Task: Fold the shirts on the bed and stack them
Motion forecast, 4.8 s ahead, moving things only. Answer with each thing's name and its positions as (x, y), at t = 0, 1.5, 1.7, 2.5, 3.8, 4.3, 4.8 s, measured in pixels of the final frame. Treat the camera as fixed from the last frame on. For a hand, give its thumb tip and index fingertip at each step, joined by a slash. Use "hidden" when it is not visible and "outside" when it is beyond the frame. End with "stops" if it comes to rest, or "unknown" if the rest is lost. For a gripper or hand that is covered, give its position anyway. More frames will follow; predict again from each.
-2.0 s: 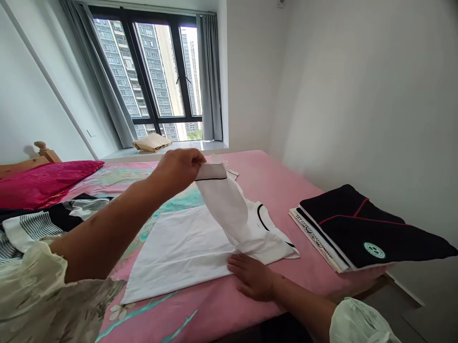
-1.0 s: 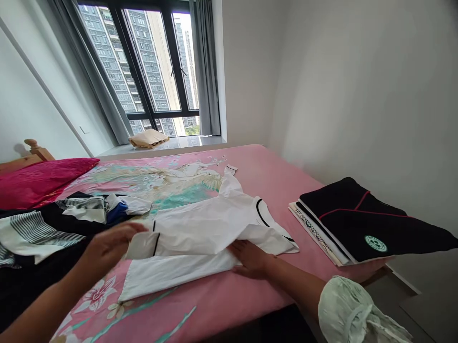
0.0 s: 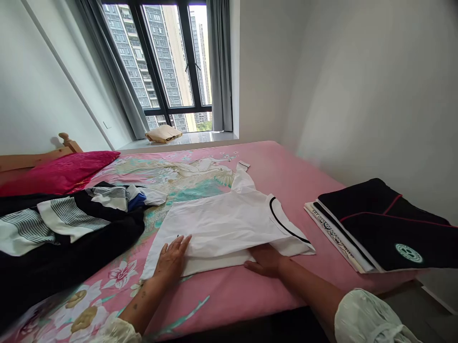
left hand: (176, 256)/(190, 238) (212, 260)/(219, 252) (220, 258)/(221, 241) (221, 258)/(220, 241) (229, 266)/(225, 243) (203, 269)/(207, 255) (186, 258)/(198, 247)

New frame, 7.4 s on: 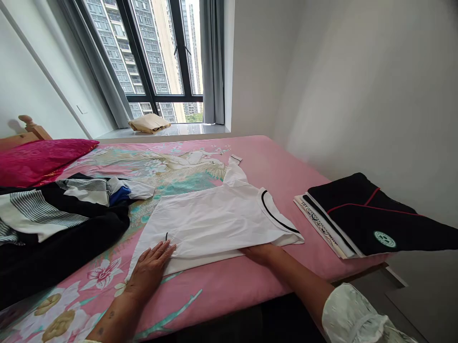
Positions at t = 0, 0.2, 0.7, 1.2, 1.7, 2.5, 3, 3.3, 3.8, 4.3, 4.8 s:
white long-sleeved shirt with black trim: (213, 226) (212, 225) (210, 224) (210, 224) (216, 220) (218, 215) (211, 221) (212, 225) (215, 225) (215, 223) (213, 221)
left hand: (160, 259)/(175, 246) (160, 261)/(175, 246) (160, 262)/(175, 246) (160, 263)/(175, 247) (213, 222)/(218, 216) (229, 209)/(230, 204) (202, 250)/(200, 232) (180, 256)/(173, 238) (150, 269)/(141, 255) (211, 239)/(212, 226) (229, 232)/(228, 217)
right hand: (239, 244)/(235, 227) (254, 251)/(250, 232) (291, 251)/(284, 244) (287, 234)/(281, 234) (281, 227)/(277, 228) (288, 225)/(285, 220) (253, 236)/(256, 220) (263, 238)/(268, 222) unknown

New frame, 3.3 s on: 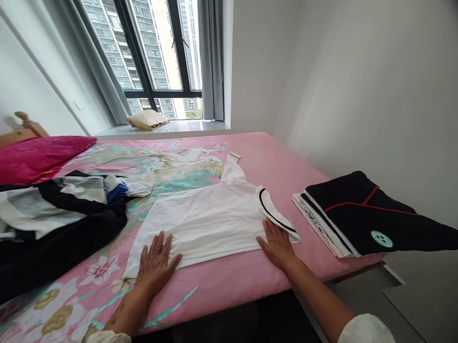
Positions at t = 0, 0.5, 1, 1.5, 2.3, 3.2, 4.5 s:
white long-sleeved shirt with black trim: (210, 222) (212, 223) (212, 221) (211, 218) (209, 222) (230, 207) (229, 206)
left hand: (178, 253)/(170, 235) (147, 266)/(138, 251) (208, 237)/(209, 223) (226, 229)/(226, 214) (178, 204)/(173, 197) (228, 162)/(228, 164) (218, 157)/(220, 155)

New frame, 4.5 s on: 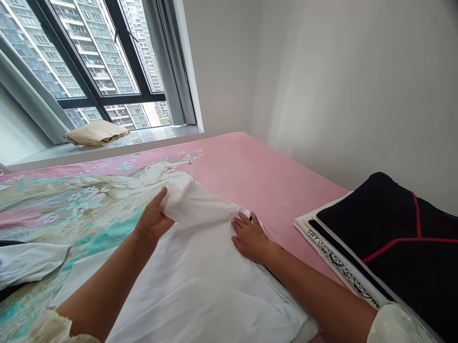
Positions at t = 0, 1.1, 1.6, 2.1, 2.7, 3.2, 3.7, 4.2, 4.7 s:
white long-sleeved shirt with black trim: (197, 281) (171, 313) (173, 319) (188, 305) (180, 312) (181, 318) (180, 321) (183, 319) (175, 338)
left hand: (168, 190)/(173, 185) outside (220, 273)/(224, 279) (250, 248)/(249, 228) (241, 258)/(236, 238) (243, 263)/(237, 241) (240, 272)/(241, 272) (240, 276)/(244, 272) outside/(216, 322)
right hand: (233, 236)/(232, 222) (241, 250)/(238, 227) (257, 249)/(256, 250) unknown

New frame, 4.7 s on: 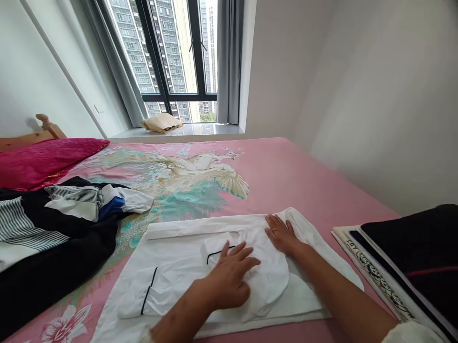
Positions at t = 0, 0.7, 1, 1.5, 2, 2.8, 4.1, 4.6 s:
white long-sleeved shirt with black trim: (225, 270) (224, 283) (218, 285) (219, 277) (224, 275) (221, 278) (223, 279) (224, 281)
left hand: (243, 283)/(262, 265) (212, 278)/(220, 283) (225, 339)/(233, 333) (155, 246)/(162, 234) (238, 246)/(239, 236) (147, 244)/(154, 230) (157, 257)/(163, 238) (142, 264)/(149, 261)
right hand: (266, 227)/(266, 217) (255, 284)/(248, 287) (272, 277)/(269, 278) (237, 245)/(240, 239) (244, 241)/(240, 233) (244, 244)/(239, 239) (235, 242)/(233, 228) (242, 244)/(233, 234)

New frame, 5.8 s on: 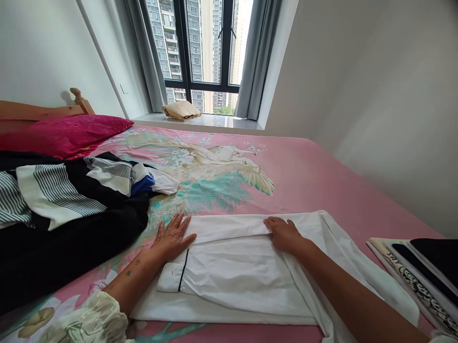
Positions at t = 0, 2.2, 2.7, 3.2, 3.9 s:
white long-sleeved shirt with black trim: (254, 266) (279, 279) (269, 264) (261, 252) (255, 257)
right hand: (275, 234)/(264, 222) outside/(344, 326) (365, 298)/(338, 278) (282, 216)/(277, 206) (299, 224)/(296, 213)

